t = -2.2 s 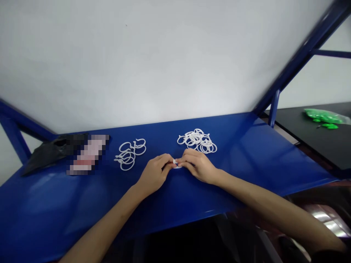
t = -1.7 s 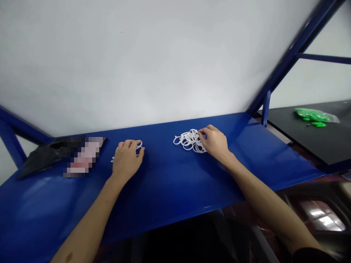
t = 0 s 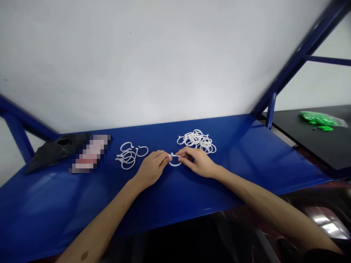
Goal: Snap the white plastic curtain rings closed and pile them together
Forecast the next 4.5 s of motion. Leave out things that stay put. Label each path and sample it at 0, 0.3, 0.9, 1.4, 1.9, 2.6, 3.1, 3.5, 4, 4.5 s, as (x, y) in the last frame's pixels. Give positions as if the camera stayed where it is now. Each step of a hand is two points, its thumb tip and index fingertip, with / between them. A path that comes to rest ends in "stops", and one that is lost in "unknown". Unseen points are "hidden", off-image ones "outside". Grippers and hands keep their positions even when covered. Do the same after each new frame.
white plastic curtain ring: (175, 160) (174, 163) (175, 165) (206, 139) hidden hidden hidden hidden hidden hidden
white plastic curtain ring: (142, 151) (142, 151) (142, 151) (143, 151) (146, 152) (176, 154) (176, 156) (176, 163) (176, 161) (181, 160)
left hand: (170, 157)/(170, 160) (169, 159)/(169, 164) (171, 160)/(170, 167) (152, 149)/(145, 150) (150, 151)/(147, 153) (174, 162)/(174, 161) (170, 157)/(170, 157) (170, 160)/(169, 167) (171, 159)/(169, 165) (168, 156)/(167, 157)
right hand: (179, 159)/(177, 156) (178, 162)/(176, 162) (178, 163)/(175, 164) (206, 136)/(205, 135) (199, 137)/(198, 136) (178, 156)/(178, 157) (179, 158)/(176, 154) (179, 164)/(176, 165) (178, 161)/(175, 161) (180, 156)/(179, 157)

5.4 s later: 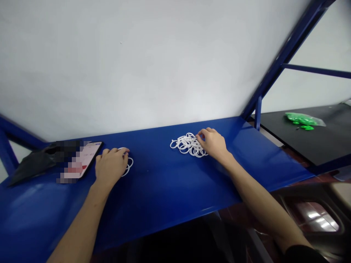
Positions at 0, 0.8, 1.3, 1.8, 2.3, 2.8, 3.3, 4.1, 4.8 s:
white plastic curtain ring: (123, 152) (167, 167) (169, 163) (168, 165) (168, 165) (168, 168) (188, 142) hidden hidden
white plastic curtain ring: (122, 169) (122, 169) (122, 169) (122, 169) (122, 169) (122, 169) hidden hidden (137, 162)
white plastic curtain ring: (127, 163) (127, 163) (127, 163) (127, 163) (127, 163) (127, 163) (127, 163) (127, 166) (141, 159)
left hand: (128, 153)/(128, 151) (163, 162)/(168, 162) (165, 162)/(166, 162) (163, 163)/(167, 162) (163, 162)/(167, 161) (163, 164)/(168, 164) (141, 155)/(138, 152) (135, 168)/(132, 155) (148, 158)/(149, 147)
right hand: (198, 136)/(199, 137) (172, 166)/(170, 163) (172, 163)/(171, 162) (171, 165)/(170, 169) (171, 164)/(170, 167) (171, 168)/(171, 173) (186, 141)/(186, 142) (192, 135)/(192, 136) (176, 158)/(173, 157)

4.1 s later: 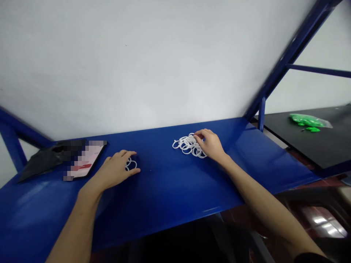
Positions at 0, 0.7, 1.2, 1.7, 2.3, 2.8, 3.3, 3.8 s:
white plastic curtain ring: hidden (141, 161) (170, 164) (175, 162) (176, 162) (170, 165) (171, 167) (195, 141)
white plastic curtain ring: (131, 165) (146, 158) (162, 167) (167, 165) (161, 158) stops
left hand: (138, 167)/(136, 154) (151, 158)/(152, 147) (173, 170)/(174, 156) (170, 170)/(169, 153) (166, 164)/(168, 157) (166, 161)/(167, 162) (168, 163)/(169, 167) (164, 163)/(166, 163)
right hand: (195, 136)/(194, 136) (178, 158)/(176, 157) (173, 164)/(170, 160) (177, 160)/(172, 159) (177, 159)/(172, 159) (174, 165)/(171, 164) (175, 169)/(169, 169) (194, 138)/(193, 139)

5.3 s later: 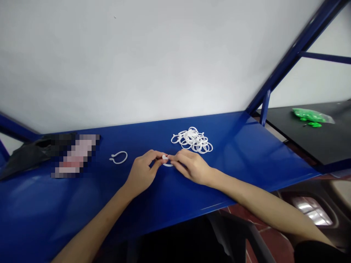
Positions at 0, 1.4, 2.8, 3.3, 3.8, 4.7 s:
white plastic curtain ring: (120, 157) (170, 155) (202, 133) hidden hidden hidden
left hand: (164, 158)/(166, 159) (162, 154)/(161, 151) stops
right hand: (173, 164)/(167, 162) (175, 155)/(172, 151) (201, 129)/(199, 131) (187, 139)/(185, 136) (173, 175)/(170, 167) (183, 144)/(180, 140)

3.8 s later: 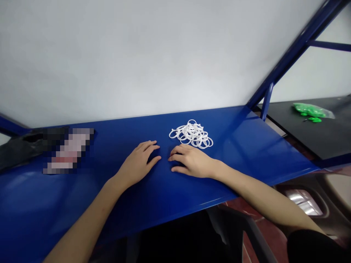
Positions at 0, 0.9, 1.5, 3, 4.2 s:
left hand: (160, 156)/(160, 148) (160, 156)/(160, 148) (160, 156)/(160, 148) (164, 158)/(167, 143) (168, 160)/(169, 159)
right hand: (172, 170)/(169, 162) (182, 139)/(180, 135) (184, 139)/(187, 132) (169, 163)/(171, 158) (179, 143)/(178, 142)

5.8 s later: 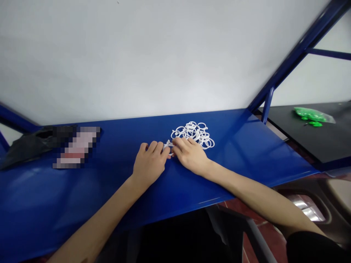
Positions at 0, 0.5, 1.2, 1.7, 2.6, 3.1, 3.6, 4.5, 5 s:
small bunch of white curtain rings: (169, 150) (168, 149) (167, 147) (135, 140) stops
white plastic curtain ring: hidden hidden hidden hidden (162, 146) (158, 143) (167, 147) (169, 150) (172, 154)
left hand: (168, 152)/(165, 154) (167, 153)/(166, 156) (167, 154)/(164, 157) (136, 145)/(137, 142) (164, 152)/(165, 151) (162, 149)/(162, 149) (168, 155)/(170, 152) (171, 156)/(172, 155) (174, 161)/(174, 162)
right hand: (174, 150)/(175, 150) (172, 154)/(172, 153) (171, 156)/(169, 152) (186, 142)/(185, 137) (173, 165)/(174, 160) (173, 158)/(177, 157) (171, 158)/(173, 154) (183, 154)/(181, 154) (178, 162)/(180, 154)

